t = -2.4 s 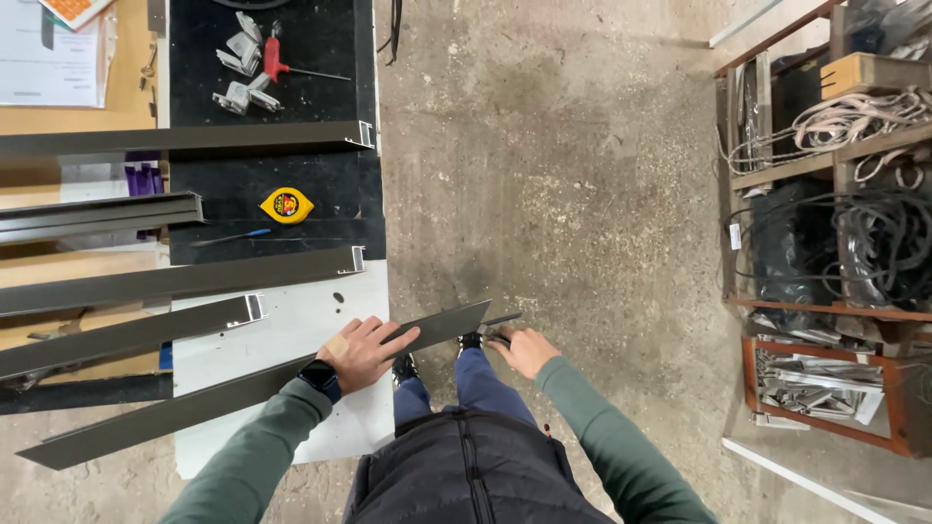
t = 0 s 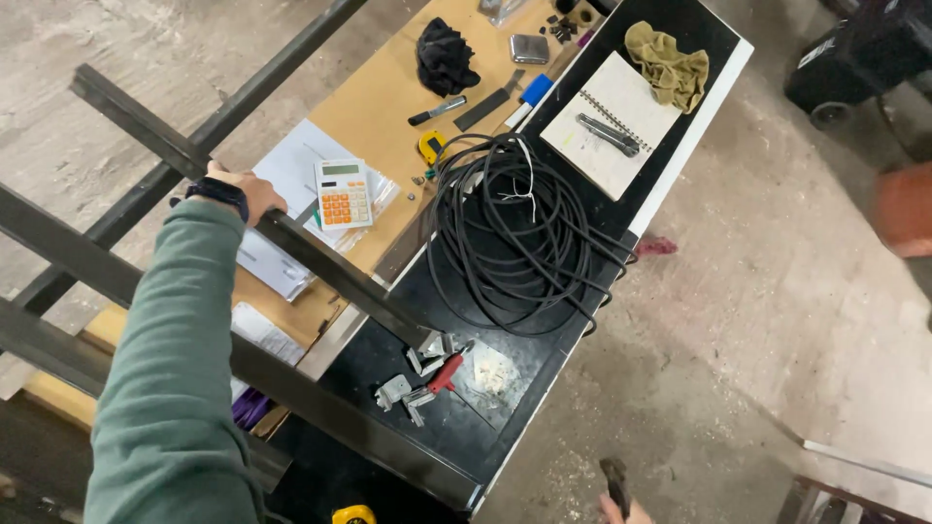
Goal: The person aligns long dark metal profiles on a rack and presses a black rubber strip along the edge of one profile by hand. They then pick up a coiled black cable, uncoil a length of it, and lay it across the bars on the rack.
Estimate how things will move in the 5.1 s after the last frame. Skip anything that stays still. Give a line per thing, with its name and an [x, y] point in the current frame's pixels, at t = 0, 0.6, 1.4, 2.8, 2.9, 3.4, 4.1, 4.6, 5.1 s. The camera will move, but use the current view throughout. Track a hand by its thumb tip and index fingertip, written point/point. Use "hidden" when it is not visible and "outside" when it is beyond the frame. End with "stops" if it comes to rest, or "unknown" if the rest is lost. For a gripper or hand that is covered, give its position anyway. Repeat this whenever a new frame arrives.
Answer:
short dark metal profile: [262, 215] [289, 233] [301, 254] [364, 342] stops
coiled black rubber cable: [521, 233] [521, 233] [521, 233] [768, 400] [834, 462] outside outside [818, 523] outside
black-handled pincers: [616, 488] [516, 406] [513, 417] [555, 440] stops
left hand: [253, 211]/[281, 211] [351, 386]/[357, 365] [404, 330]/[354, 329] [484, 466]/[456, 439] [541, 463]/[509, 426] [555, 475]/[546, 469] [737, 486]/[711, 446] outside/[874, 520] outside
right hand: [617, 489]/[618, 478] [529, 412]/[515, 371] [461, 399]/[461, 377] outside outside outside outside outside outside/[893, 504]

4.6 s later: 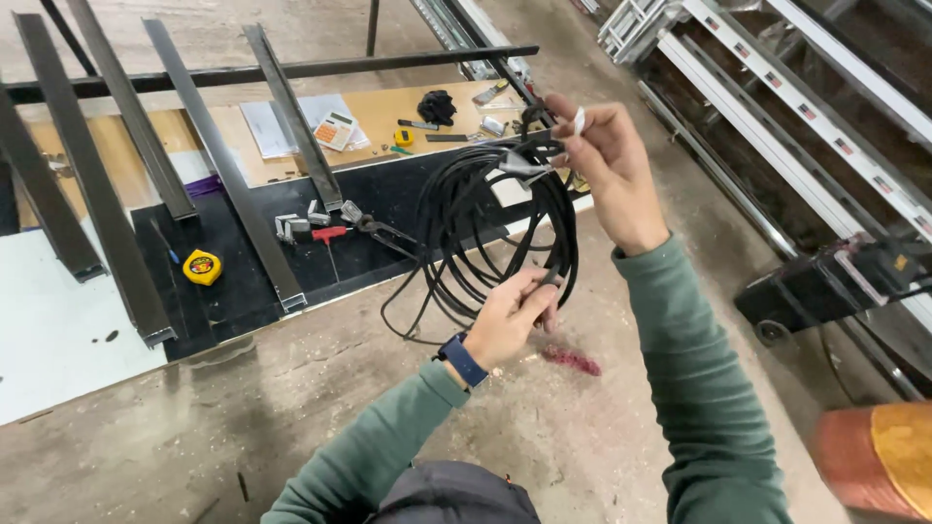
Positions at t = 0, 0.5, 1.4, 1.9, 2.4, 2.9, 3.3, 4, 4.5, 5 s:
coiled black rubber cable: [498, 236] [477, 261] [529, 220] [516, 255] [433, 322] [390, 396] [340, 388] [200, 393] outside hidden
left hand: [551, 302]/[558, 293] [488, 302]/[488, 282] [452, 302]/[435, 275] [461, 275]/[459, 259] [461, 298]/[479, 277] [385, 389]/[405, 351] [359, 398]/[379, 368] [51, 510]/[6, 362] unknown
right hand: [578, 141]/[584, 126] [521, 230]/[518, 187] [623, 183]/[662, 145] [594, 205]/[608, 179] [480, 269]/[467, 257] [622, 179]/[629, 170] [510, 290]/[504, 279] [592, 334]/[603, 320] [295, 424]/[285, 416] outside

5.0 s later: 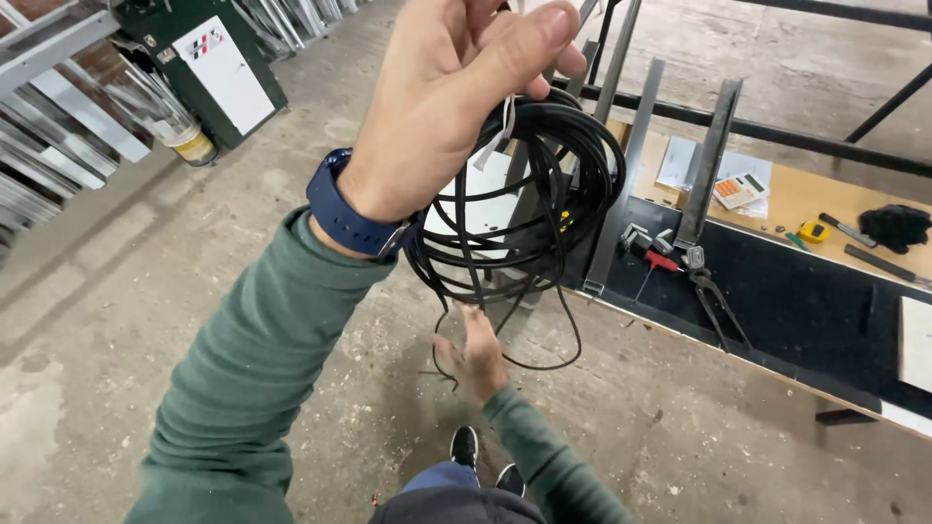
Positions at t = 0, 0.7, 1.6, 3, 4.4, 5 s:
coiled black rubber cable: [513, 201] [455, 293] [350, 314] [244, 362] [347, 88] [405, 11]
left hand: [549, 38]/outside [520, 241]/[538, 201] [368, 290]/[361, 234] [250, 342]/[248, 330] [364, 91]/[366, 91] outside
right hand: [433, 337]/[446, 307] [457, 303]/[458, 274] [405, 289]/[406, 269] [420, 223]/[417, 211] [582, 123]/[566, 134] [456, 111]/[458, 109]

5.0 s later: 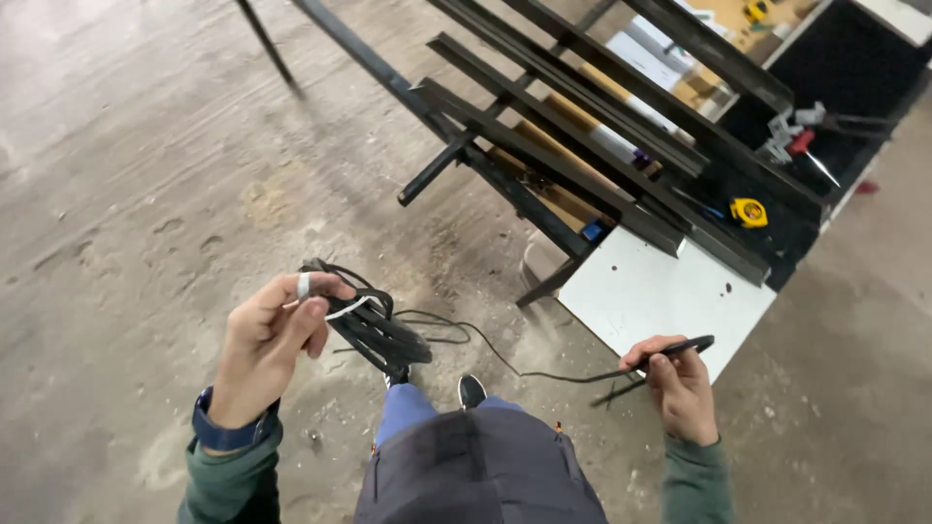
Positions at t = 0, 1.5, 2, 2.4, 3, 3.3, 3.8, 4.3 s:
coiled black rubber cable: [367, 320] [454, 129] [451, 201] [496, 238] [527, 291] [513, 293] [476, 299] [398, 302]
left hand: [314, 296]/[330, 282] outside [605, 75]/outside [526, 203]/[649, 18] [497, 252]/[606, 188] [495, 270]/[587, 224] [479, 262]/[490, 143] [446, 338]/[481, 289]
right hand: [661, 353]/[650, 346] [460, 256]/[467, 245] [466, 292]/[460, 265] [439, 302]/[432, 259] [424, 287]/[424, 267] [463, 264]/[458, 248] [453, 333]/[458, 295] [473, 348]/[494, 319]

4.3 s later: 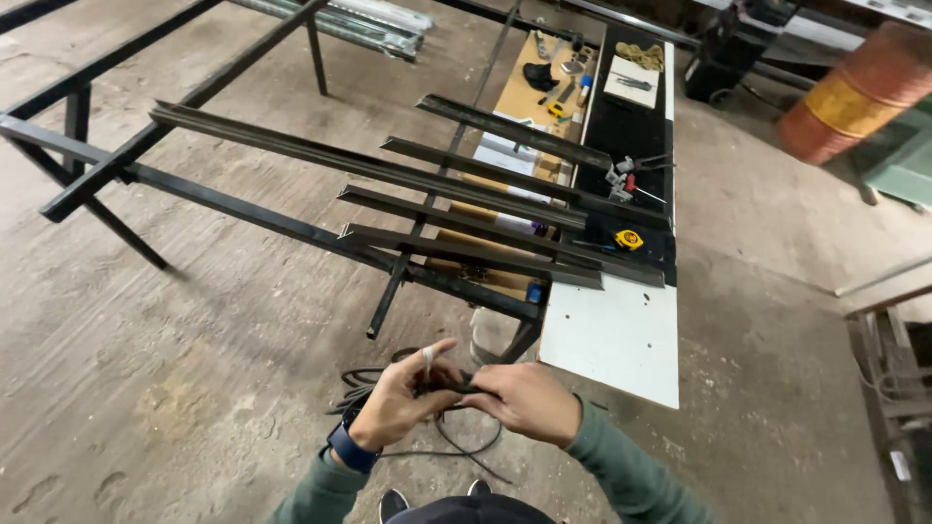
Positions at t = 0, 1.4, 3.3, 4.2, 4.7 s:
coiled black rubber cable: [400, 393] [364, 412] [396, 310] [384, 285] [384, 285]
left hand: [455, 400]/[461, 346] [407, 440]/[408, 427] [407, 278]/[407, 269] [581, 314]/[591, 306] [501, 270]/[504, 264]
right hand: [483, 394]/[485, 363] [584, 402]/[572, 389] [861, 499]/[853, 495] [723, 372]/[713, 367] [749, 357]/[737, 356]

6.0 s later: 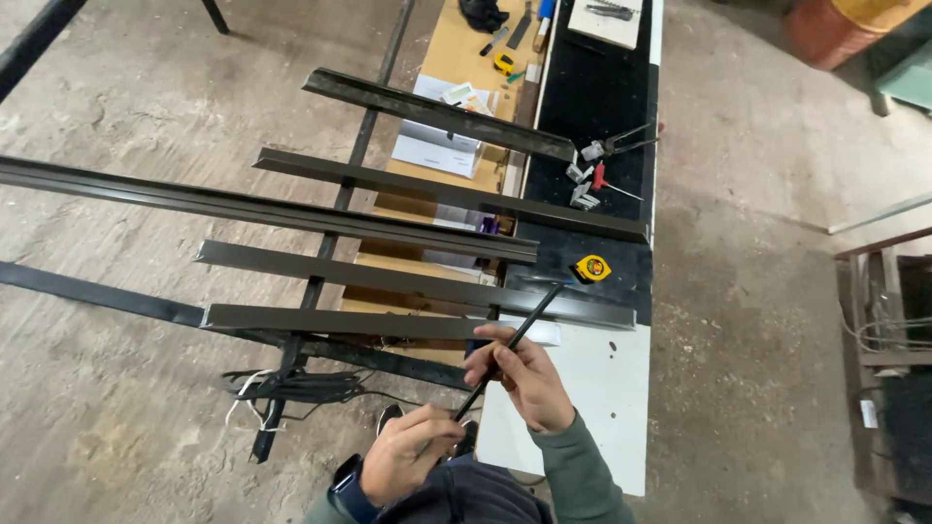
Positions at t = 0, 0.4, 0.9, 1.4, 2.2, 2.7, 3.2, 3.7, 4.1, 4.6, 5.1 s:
short dark metal profile: [379, 325] [379, 325] [379, 325] [422, 335] [416, 352] [403, 354] [406, 351] [407, 353] [408, 341] [435, 337] [425, 335]
left hand: [455, 450]/[458, 441] [443, 408]/[437, 365] [425, 378]/[426, 362] [292, 391]/[300, 383] [277, 358]/[288, 320] [247, 356]/[260, 322] [248, 357]/[254, 328] [244, 356]/[249, 325] [222, 343]/[226, 327] [246, 504]/[258, 494] [271, 340]/[276, 334]
right hand: [507, 348]/[473, 330] [478, 370]/[462, 366] [443, 371]/[439, 342] [453, 357]/[433, 332] [468, 375]/[462, 350] [599, 388]/[596, 358] [599, 382]/[599, 353] [608, 384]/[602, 355] [532, 352]/[531, 331] [379, 374]/[375, 356] [358, 353]/[358, 334]

